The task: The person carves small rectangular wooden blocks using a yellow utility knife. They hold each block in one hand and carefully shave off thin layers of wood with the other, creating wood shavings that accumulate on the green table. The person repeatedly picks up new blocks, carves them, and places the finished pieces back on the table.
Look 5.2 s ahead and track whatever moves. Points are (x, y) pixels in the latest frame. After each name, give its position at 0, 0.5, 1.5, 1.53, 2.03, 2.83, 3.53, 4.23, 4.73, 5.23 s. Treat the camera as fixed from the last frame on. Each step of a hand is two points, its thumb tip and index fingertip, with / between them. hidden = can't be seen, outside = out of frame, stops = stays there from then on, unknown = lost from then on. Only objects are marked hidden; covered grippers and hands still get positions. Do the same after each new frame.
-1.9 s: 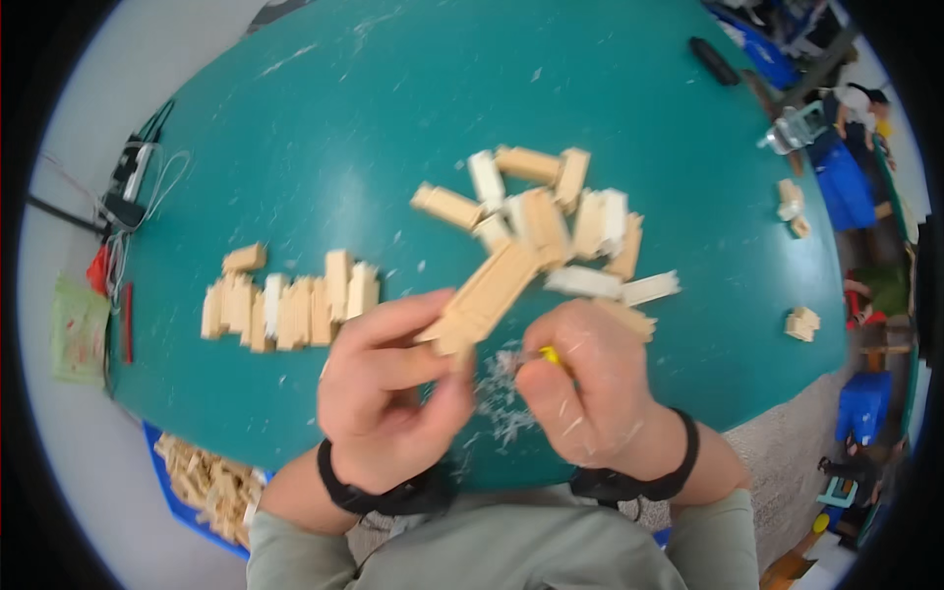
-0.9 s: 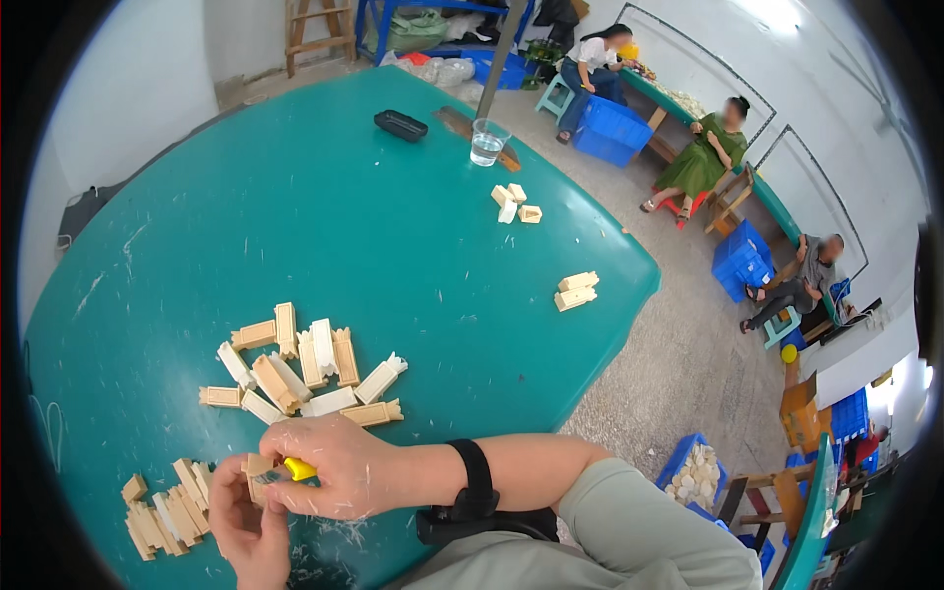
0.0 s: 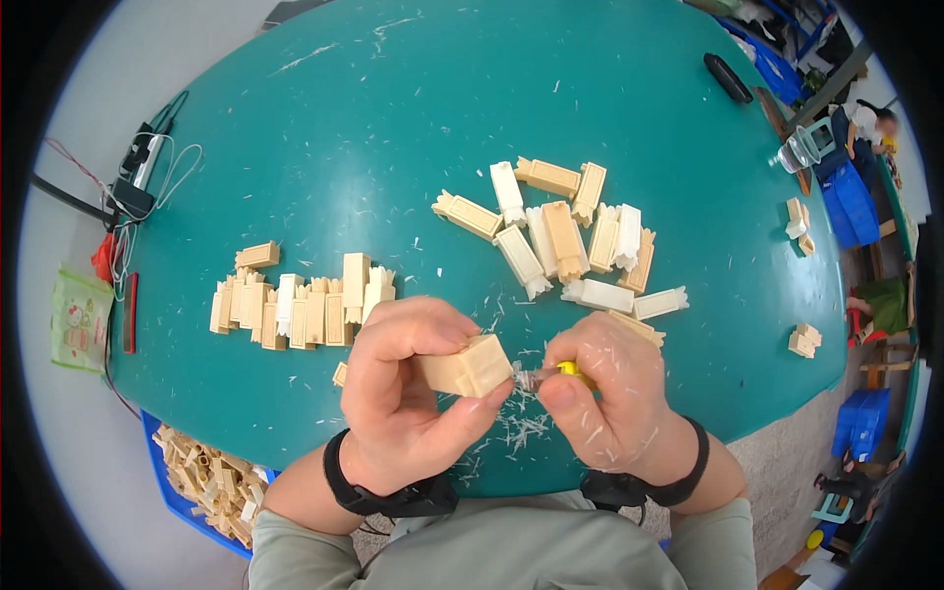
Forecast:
yellow utility knife: (569, 370) (564, 370) (559, 371) (556, 370) (555, 348) (536, 354) (553, 363) (572, 372) (572, 378) (596, 324)
tan rectangular block: (466, 367) (466, 366) (464, 369) (463, 369) (441, 359) (452, 377) (473, 376) (484, 382) (486, 368) (500, 412)
left hand: (499, 390)/(452, 338) (499, 389)/(452, 342) (496, 393)/(456, 344) (495, 393)/(455, 343) (477, 375)/(430, 334) (484, 402)/(443, 344) (515, 400)/(471, 345) (505, 410)/(484, 342) (504, 402)/(484, 340) (510, 439)/(503, 381)
right hand: (525, 391)/(555, 372) (516, 388)/(554, 369) (513, 389)/(557, 371) (512, 389)/(555, 370) (523, 357)/(557, 355) (493, 381)/(524, 362) (558, 342)/(558, 333) (538, 395)/(559, 379) (527, 399)/(557, 381) (550, 340)/(582, 335)

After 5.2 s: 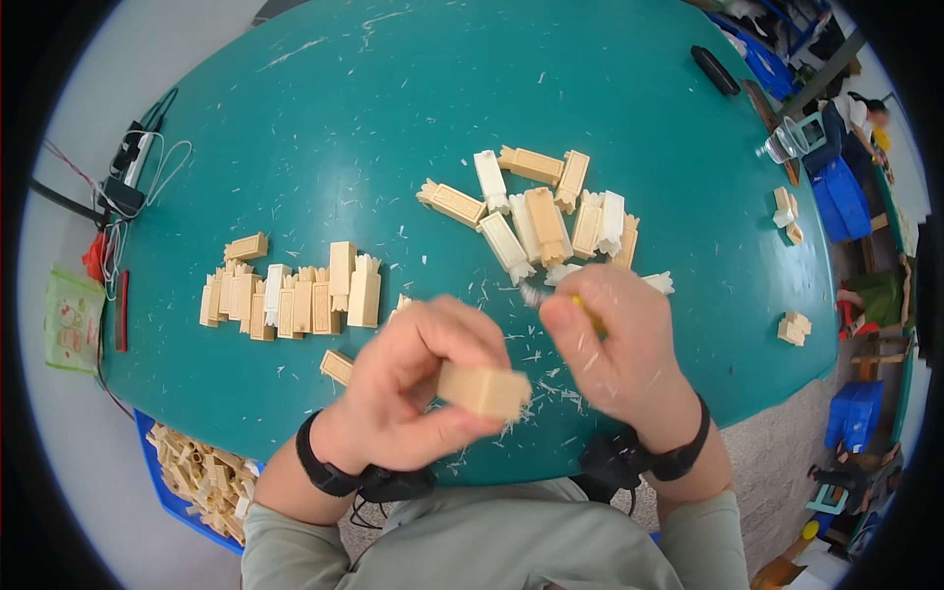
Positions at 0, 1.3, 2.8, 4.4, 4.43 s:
yellow utility knife: (580, 305) (582, 304) (601, 339) (549, 353) (550, 351)
tan rectangular block: (484, 391) (501, 379) hidden (422, 296) (422, 296)
white rectangular block: (506, 246) (506, 246) (513, 342) (509, 284) (509, 284)
left hand: (495, 419)/(487, 360) (500, 380)/(491, 360) (500, 362)/(490, 301) (488, 359)/(477, 348) (487, 359)/(476, 350)
right hand: (534, 321)/(566, 317) (546, 285)/(572, 310) (531, 361)/(557, 320) (507, 365)/(544, 357) (507, 364)/(544, 356)

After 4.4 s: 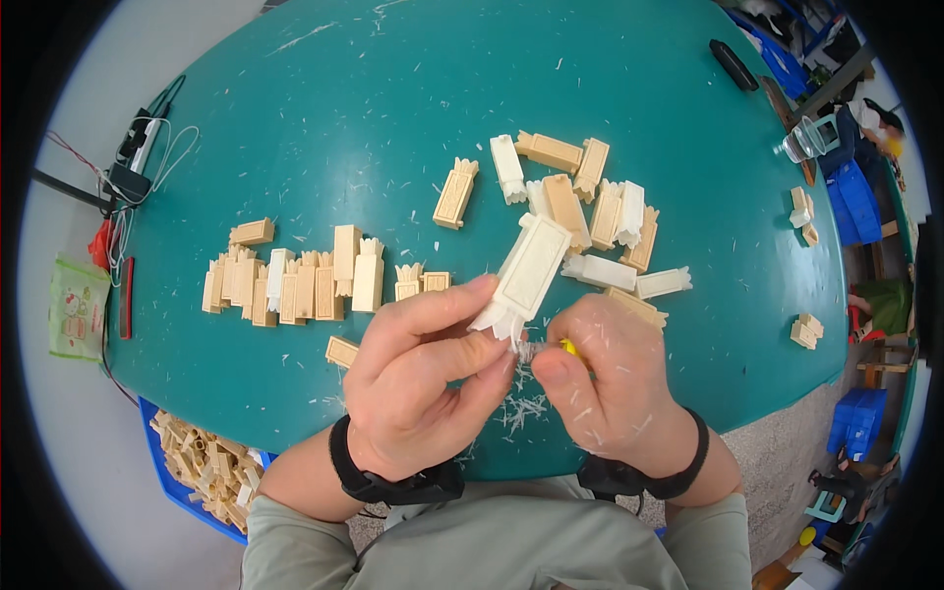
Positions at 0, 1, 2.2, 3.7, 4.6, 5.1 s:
yellow utility knife: (568, 347) (603, 341) (578, 350) (592, 348) (597, 351) (600, 341)
white rectangular block: (527, 274) (499, 328) (483, 343) (498, 362) (503, 341) (507, 358)
left hand: (502, 353)/(491, 343) (523, 361)/(518, 294) (512, 366)/(473, 314) (526, 396)/(510, 336) (536, 372)/(509, 309) (528, 397)/(516, 340)
right hand: (523, 359)/(562, 351) (558, 353)/(568, 316) (530, 365)/(572, 356) (542, 364)/(589, 349) (549, 376)/(590, 355) (547, 360)/(595, 338)

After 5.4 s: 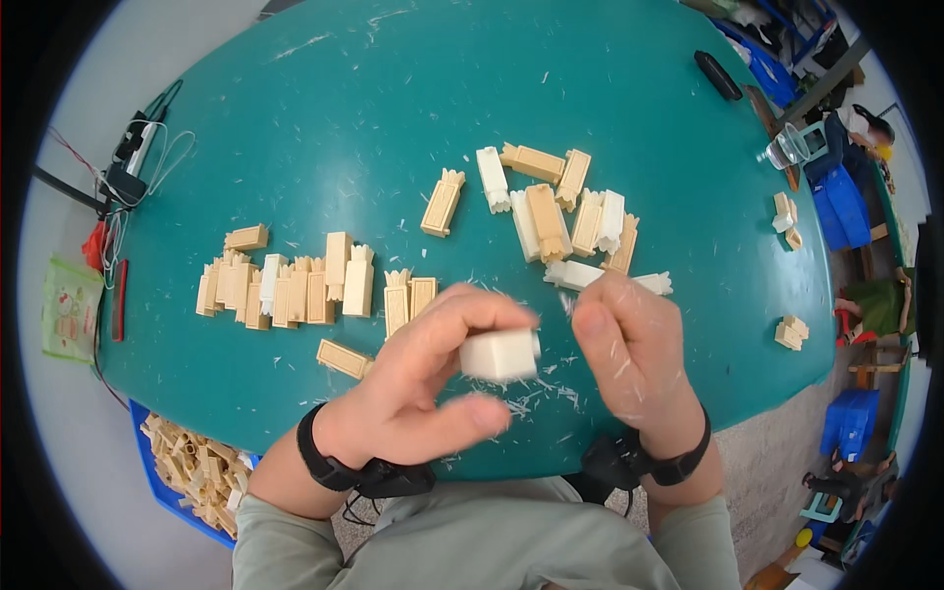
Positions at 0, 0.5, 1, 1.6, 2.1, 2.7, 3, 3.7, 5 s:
yellow utility knife: (577, 338) (573, 334) hidden hidden hidden (586, 328) (604, 334) (607, 362) (567, 360)
white rectangular block: (500, 355) (489, 338) (510, 359) (425, 338) stops
tan rectangular block: (443, 202) (443, 202) (443, 202) (431, 190) (438, 255) (504, 345) (508, 336) (514, 305) (536, 283)
left hand: (523, 402)/(523, 333) (495, 350)/(485, 316) (521, 371)/(516, 334) (446, 243)/(448, 206) (435, 267)/(438, 228) (516, 361)/(507, 273) (502, 332)/(509, 259) (491, 336)/(476, 286) (500, 360)/(494, 346)
right hand: (565, 312)/(589, 327) (530, 340)/(561, 347) (565, 286)/(596, 315) (582, 281)/(593, 310) (577, 291)/(589, 314) (549, 340)/(576, 337) (550, 346)/(575, 329) (536, 351)/(557, 304) (519, 373)/(552, 355)

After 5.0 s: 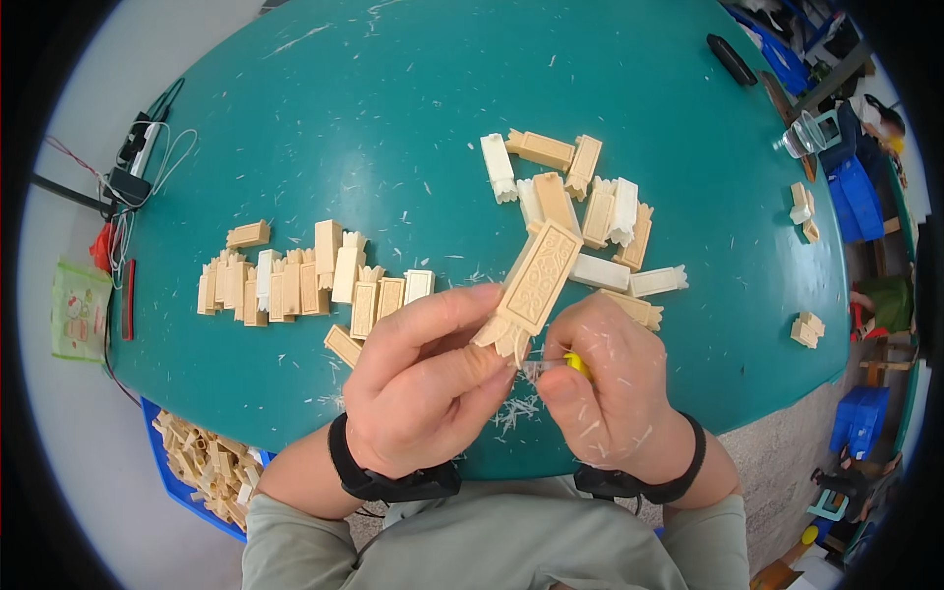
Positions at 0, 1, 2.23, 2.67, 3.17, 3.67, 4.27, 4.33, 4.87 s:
yellow utility knife: (574, 363) (659, 316) (575, 347) (587, 324) (586, 353) (584, 355) (581, 356) (580, 359) (584, 353)
tan rectangular block: (534, 288) (563, 316) (482, 343) (529, 410) (467, 364) (483, 347) (468, 358) (474, 360) (480, 378)
left hand: (504, 361)/(496, 348) (525, 377)/(500, 356) (509, 365)/(473, 315) (539, 415)/(533, 378) (510, 383)/(498, 328) (521, 383)/(517, 311) (512, 382)/(490, 313) (512, 389)/(486, 313) (514, 401)/(501, 348)
right hand: (522, 376)/(559, 356) (586, 306)/(591, 273) (530, 360)/(569, 355) (542, 337)/(580, 335) (542, 372)/(581, 361) (562, 325)/(587, 337) (535, 383)/(572, 360) (532, 386)/(571, 361) (533, 374)/(579, 351)

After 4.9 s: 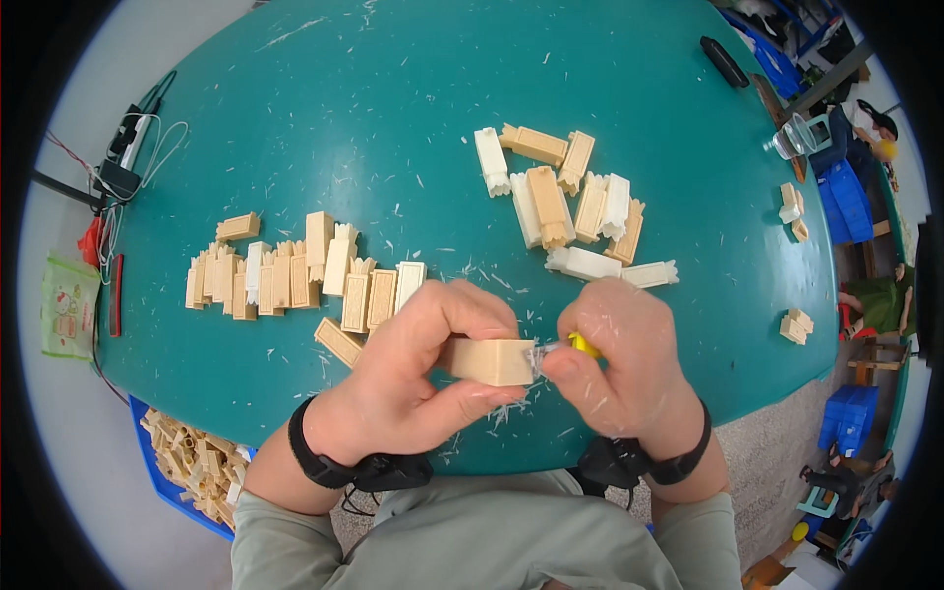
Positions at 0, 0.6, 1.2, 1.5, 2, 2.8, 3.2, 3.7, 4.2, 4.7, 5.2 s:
yellow utility knife: (581, 344) (598, 337) (613, 331) (611, 333) (617, 327) (623, 336) (633, 329) (651, 309) (634, 327) (694, 253) (585, 242)
tan rectangular block: (490, 361) (510, 364) (526, 321) (521, 331) (526, 348) (510, 361) (511, 353) (509, 349) (509, 358) (500, 320) hidden
left hand: (512, 392)/(499, 337) (520, 390)/(519, 330) (508, 342)/(508, 269) (520, 369)/(510, 266) (524, 372)/(518, 272) (497, 351)/(543, 278) (499, 337)/(530, 256) (484, 323)/(527, 263) (487, 314)/(531, 267) (495, 328)/(503, 281) (441, 283)/(449, 229)
right hand: (530, 365)/(575, 342) (560, 315)/(590, 318) (548, 337)/(562, 313) (551, 338)/(563, 316) (553, 330)/(566, 311) (551, 336)/(566, 319) (559, 336)/(565, 314) (584, 312)/(588, 288) (566, 340)/(570, 311) (628, 230)/(644, 227) (549, 245)/(579, 217)

